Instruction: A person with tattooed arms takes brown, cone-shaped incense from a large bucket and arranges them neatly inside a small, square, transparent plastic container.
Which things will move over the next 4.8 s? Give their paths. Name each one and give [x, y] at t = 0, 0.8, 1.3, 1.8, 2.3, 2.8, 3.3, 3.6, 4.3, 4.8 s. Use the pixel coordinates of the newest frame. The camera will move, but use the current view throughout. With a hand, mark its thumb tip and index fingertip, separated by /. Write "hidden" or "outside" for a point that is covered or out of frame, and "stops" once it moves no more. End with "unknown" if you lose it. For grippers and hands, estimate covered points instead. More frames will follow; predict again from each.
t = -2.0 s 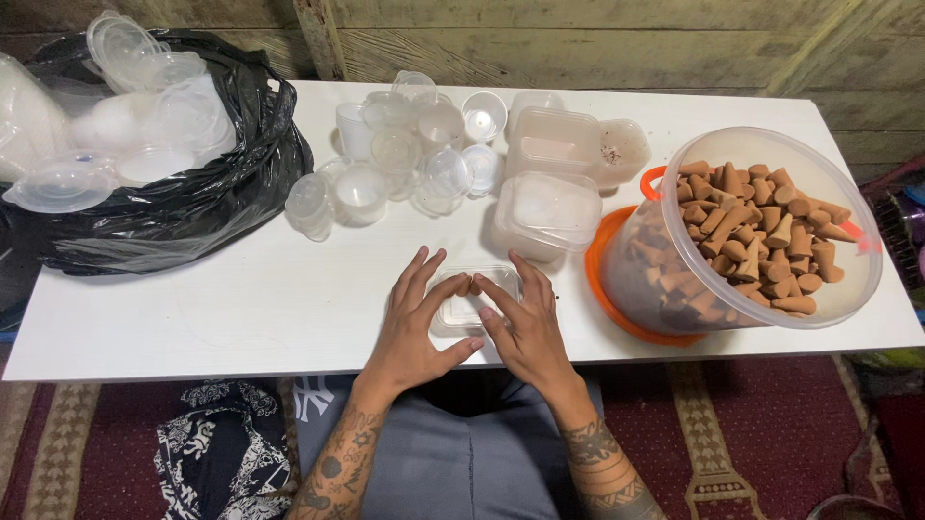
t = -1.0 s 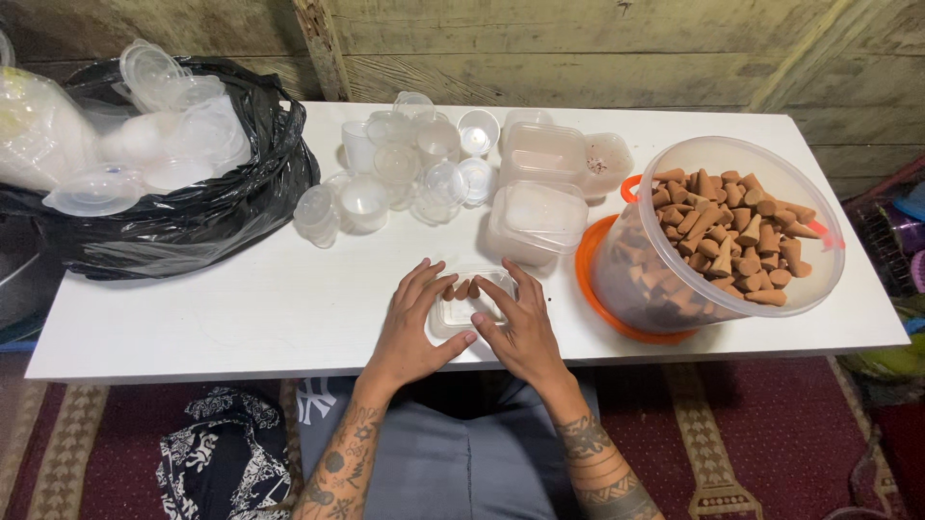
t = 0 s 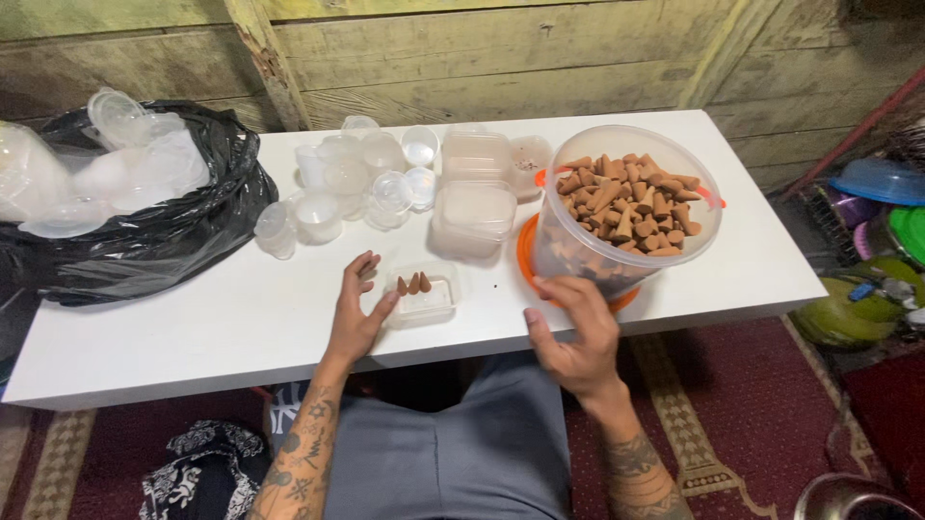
left hand: [398, 294]/[369, 255] [651, 194]/[649, 186] [645, 205]/[636, 193] [644, 201]/[635, 192] [545, 182]/[535, 152] [384, 306]/[375, 288] [423, 295]/[421, 281] [422, 298]/[418, 284] [422, 306]/[412, 271] [425, 305]/[418, 278]
right hand: [525, 310]/[536, 282] [662, 190]/[662, 178] [654, 195]/[652, 179] [680, 182]/[677, 172] [631, 229]/[633, 214] [437, 281]/[434, 272] [432, 288]/[435, 272] [433, 291]/[438, 288] [453, 284]/[458, 283] [446, 285]/[450, 283]

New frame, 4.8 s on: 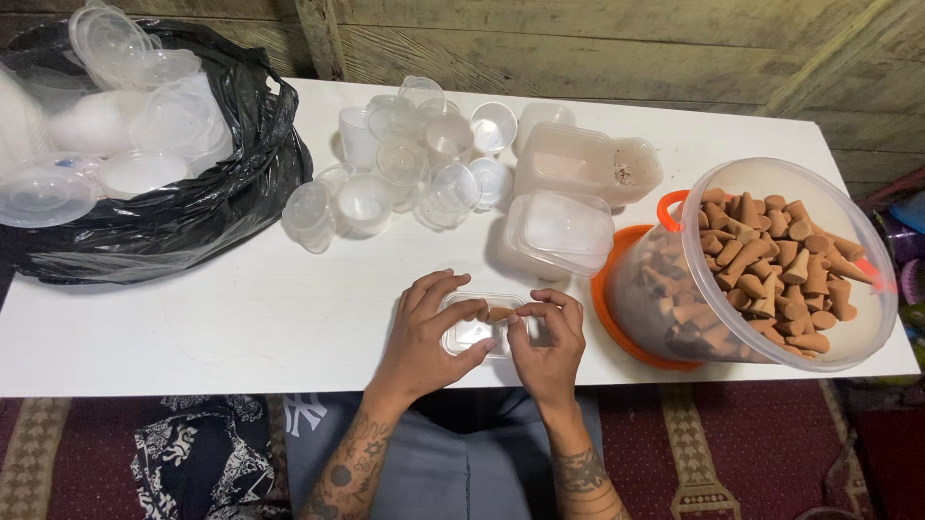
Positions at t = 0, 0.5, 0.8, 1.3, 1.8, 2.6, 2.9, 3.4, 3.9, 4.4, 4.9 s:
left hand: [491, 344]/[485, 307] [472, 334]/[484, 312] [469, 332]/[484, 310] [466, 327]/[480, 311] [470, 318]/[479, 309] [456, 316]/[478, 312] [468, 312]/[476, 301] [468, 311]/[473, 306] [466, 308]/[473, 310] [495, 366]/[472, 275] [491, 364]/[473, 275]
right hand: [514, 316]/[520, 315] [508, 314]/[511, 309] [514, 310]/[513, 300] [489, 310]/[491, 306] [506, 312]/[502, 300] [490, 310]/[487, 302] [507, 313]/[506, 300] [495, 307]/[493, 293] [494, 304]/[495, 300] stops

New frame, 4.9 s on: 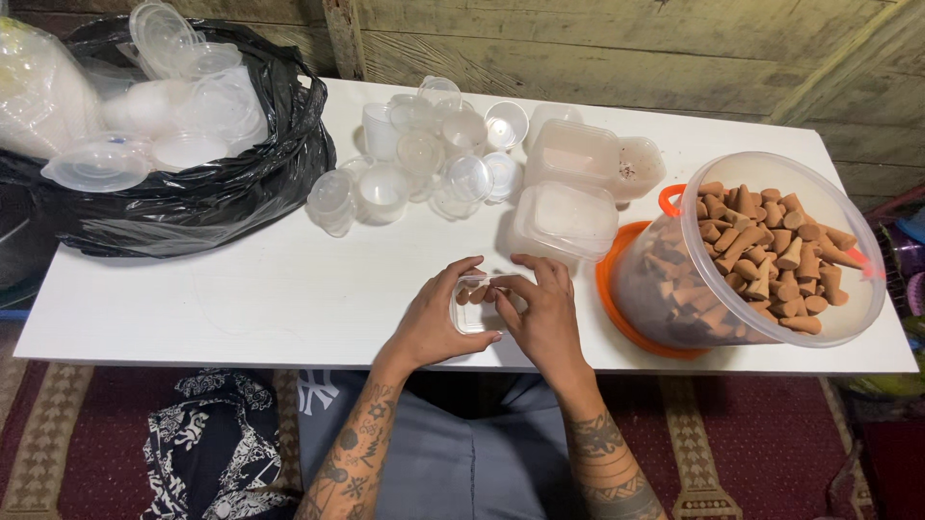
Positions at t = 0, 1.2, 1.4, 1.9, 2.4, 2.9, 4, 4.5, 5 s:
left hand: [496, 344]/[482, 260] [496, 345]/[484, 264] [497, 344]/[484, 263] [496, 343]/[483, 263] [492, 344]/[483, 265] [493, 344]/[483, 265] [493, 341]/[484, 264] [494, 307]/[474, 257] [523, 250]/[524, 245]
right hand: [499, 293]/[496, 286] [490, 293]/[488, 287] [486, 294]/[483, 283] [487, 295]/[488, 286] [519, 296]/[515, 285] [521, 302]/[520, 295] [511, 298]/[508, 277] [557, 320]/[556, 298] [789, 315]/[802, 297]

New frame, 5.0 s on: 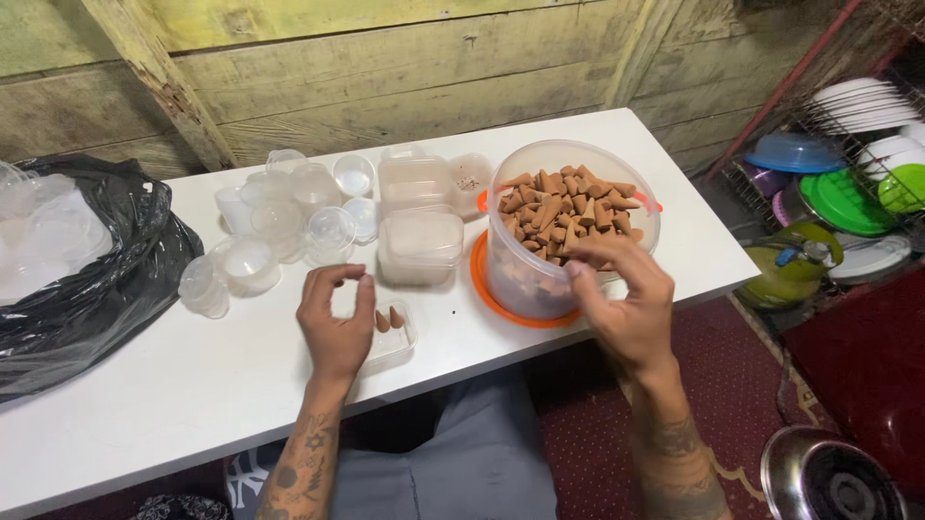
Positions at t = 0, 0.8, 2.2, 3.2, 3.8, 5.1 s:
brown incense cone: hidden hidden hidden [560, 216] [344, 312] [317, 336]
brown incense cone: hidden hidden hidden [612, 215] [419, 321] [346, 334]
left hand: [367, 276]/[363, 272] [551, 232]/[553, 222] [543, 245]/[544, 226] [567, 221]/[558, 210] [343, 321]/[333, 316] [316, 343]/[306, 340]
right hand: [568, 261]/[566, 245] [603, 226]/[596, 207] [612, 226]/[609, 213] [623, 220]/[628, 204] [430, 321]/[429, 310] [356, 348]/[347, 344]

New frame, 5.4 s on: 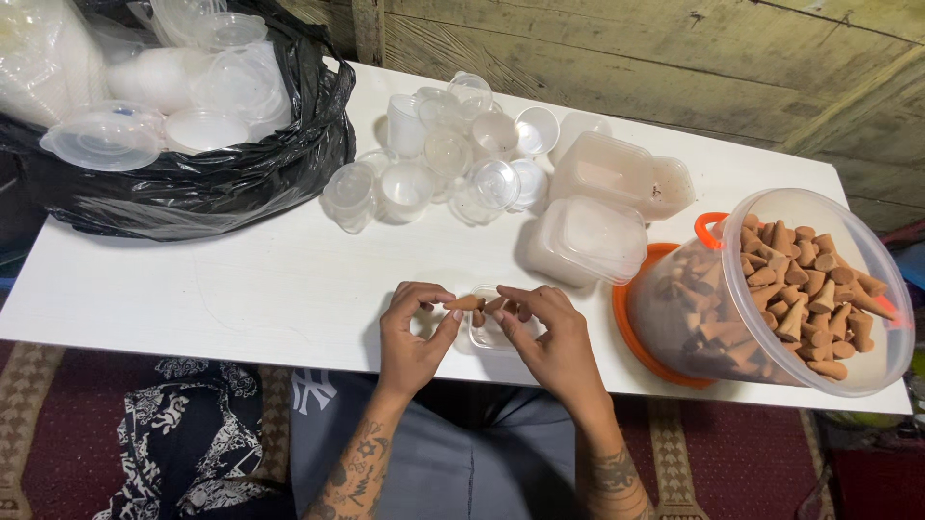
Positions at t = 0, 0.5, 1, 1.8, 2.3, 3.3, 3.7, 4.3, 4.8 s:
small square clear plastic container: [490, 322] [490, 322] [490, 322] [497, 322] [496, 320] [499, 323] [501, 324] [502, 324] [509, 322]
brown incense cone: [464, 303] [485, 312] [483, 314] [507, 319] [498, 319] [494, 322] stops
left hand: [459, 307]/[452, 301] [485, 330]/[477, 305] [484, 328]/[487, 309] [506, 357]/[487, 276] stops
right hand: [495, 317]/[495, 293] [490, 330]/[493, 308] [483, 326]/[493, 316] [519, 325]/[525, 319] [504, 321]/[506, 317] [505, 324]/[510, 319] [504, 322]/[507, 321] [503, 323]/[508, 316] [530, 317]/[540, 300]

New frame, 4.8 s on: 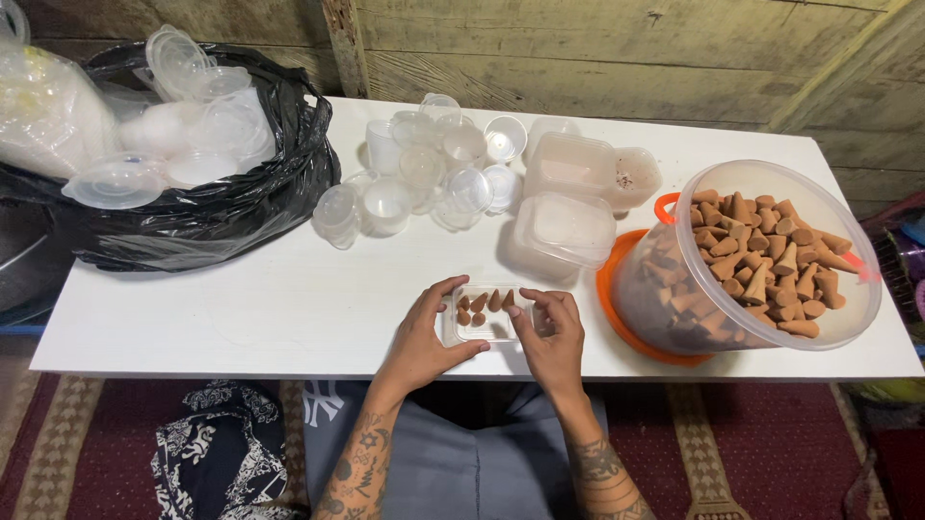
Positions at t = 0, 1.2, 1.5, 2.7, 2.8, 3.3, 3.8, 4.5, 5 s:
small square clear plastic container: [486, 313] [490, 320] [504, 332] [504, 332] [504, 332] [504, 332] [494, 316] [486, 315] [495, 313]
brown incense cone: hidden hidden hidden hidden [772, 272] [573, 325] [500, 314] stops
left hand: [491, 346]/[468, 274] [492, 343]/[468, 277] [474, 319]/[444, 269] [734, 267]/[748, 254] [744, 265]/[767, 230] [534, 364]/[512, 284] [505, 349]/[488, 277] [500, 349]/[484, 276] [483, 315]/[486, 304]
right hand: [511, 309]/[520, 293] [512, 310]/[521, 291] [535, 326]/[552, 302] [774, 277]/[778, 268] [786, 269]/[796, 260] [591, 338]/[598, 326] [508, 312]/[507, 307] [514, 303]/[520, 282] [508, 303]/[535, 265]

